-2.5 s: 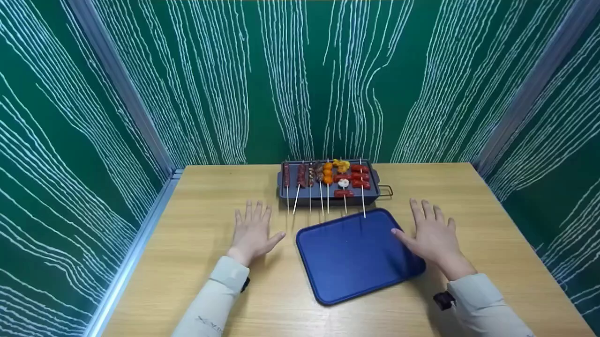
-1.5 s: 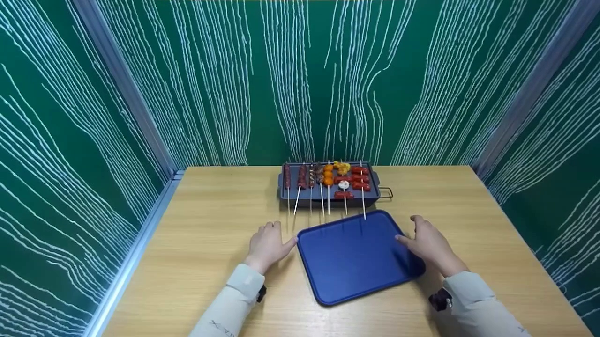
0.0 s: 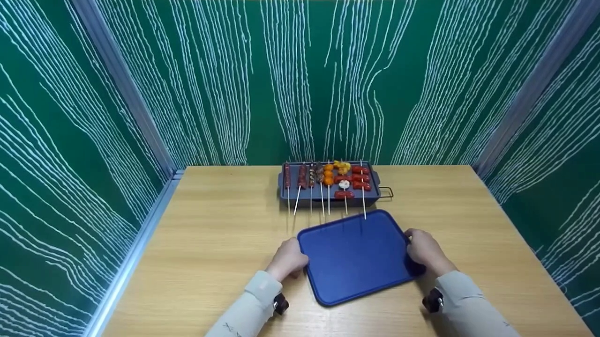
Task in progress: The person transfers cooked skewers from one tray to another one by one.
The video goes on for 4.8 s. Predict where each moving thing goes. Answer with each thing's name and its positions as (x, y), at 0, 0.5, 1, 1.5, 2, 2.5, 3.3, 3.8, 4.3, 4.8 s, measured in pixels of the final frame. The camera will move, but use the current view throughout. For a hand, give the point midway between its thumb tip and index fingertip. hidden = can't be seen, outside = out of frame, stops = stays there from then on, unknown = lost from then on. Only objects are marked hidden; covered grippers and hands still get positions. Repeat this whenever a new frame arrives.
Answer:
blue plastic tray: (359, 256) (359, 257) (356, 258) (350, 259) (343, 259) (335, 261) stops
left hand: (313, 258) (314, 256) (311, 253) (305, 250) (298, 249) (292, 247) (288, 246) stops
right hand: (421, 239) (420, 240) (418, 245) (415, 251) (409, 255) (403, 258) (401, 263) (400, 263) (397, 245) (394, 226)

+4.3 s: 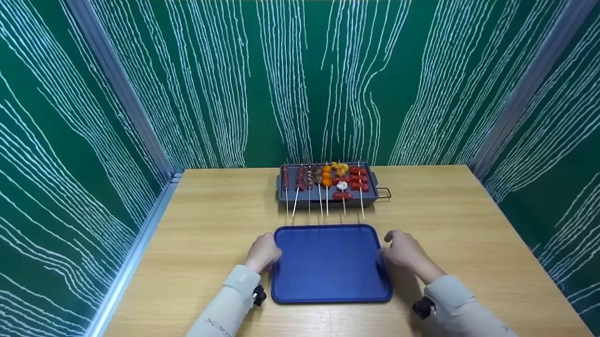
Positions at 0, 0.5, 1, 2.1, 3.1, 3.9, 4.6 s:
right hand: (395, 245) (392, 226) (388, 211) (377, 200) stops

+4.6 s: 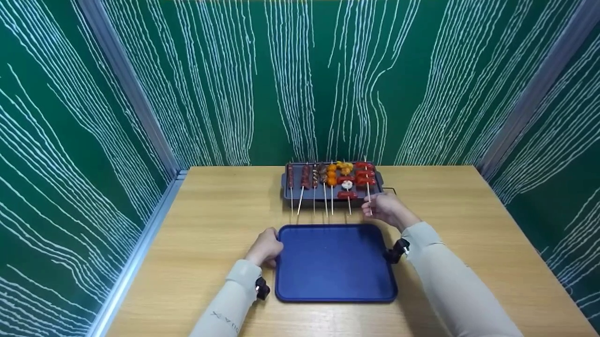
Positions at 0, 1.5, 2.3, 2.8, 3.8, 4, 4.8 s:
skewer with three red sausages: (367, 183) (374, 185) (373, 193) (372, 204) (376, 225) (375, 232) (373, 252)
right hand: (379, 201) (384, 209) (386, 220) (385, 233) (391, 259) (393, 264) (395, 284)

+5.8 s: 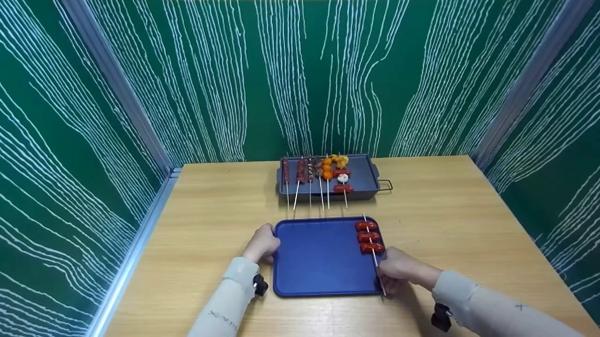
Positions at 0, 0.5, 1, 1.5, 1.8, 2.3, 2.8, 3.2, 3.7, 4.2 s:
right hand: (395, 275) (396, 275) (394, 268) (383, 246) (376, 233) (369, 214) (365, 203) (363, 199) stops

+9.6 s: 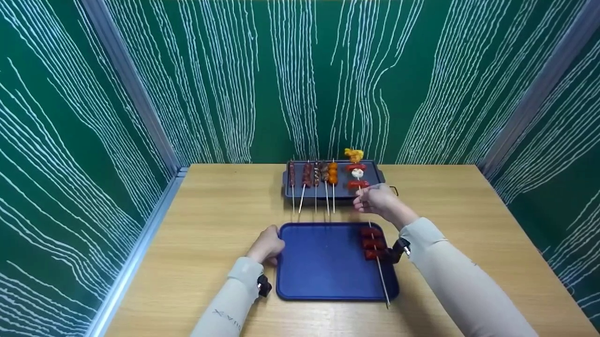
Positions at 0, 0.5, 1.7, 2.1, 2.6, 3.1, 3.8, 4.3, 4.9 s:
mixed skewer with yellow, red and white pieces: (357, 173) (361, 172) (362, 180) (362, 188) (362, 196) (362, 205) (365, 217) (364, 230) (364, 240)
right hand: (369, 196) (371, 197) (376, 207) (378, 216) (377, 225) (377, 236) (380, 249) (380, 262) (380, 273)

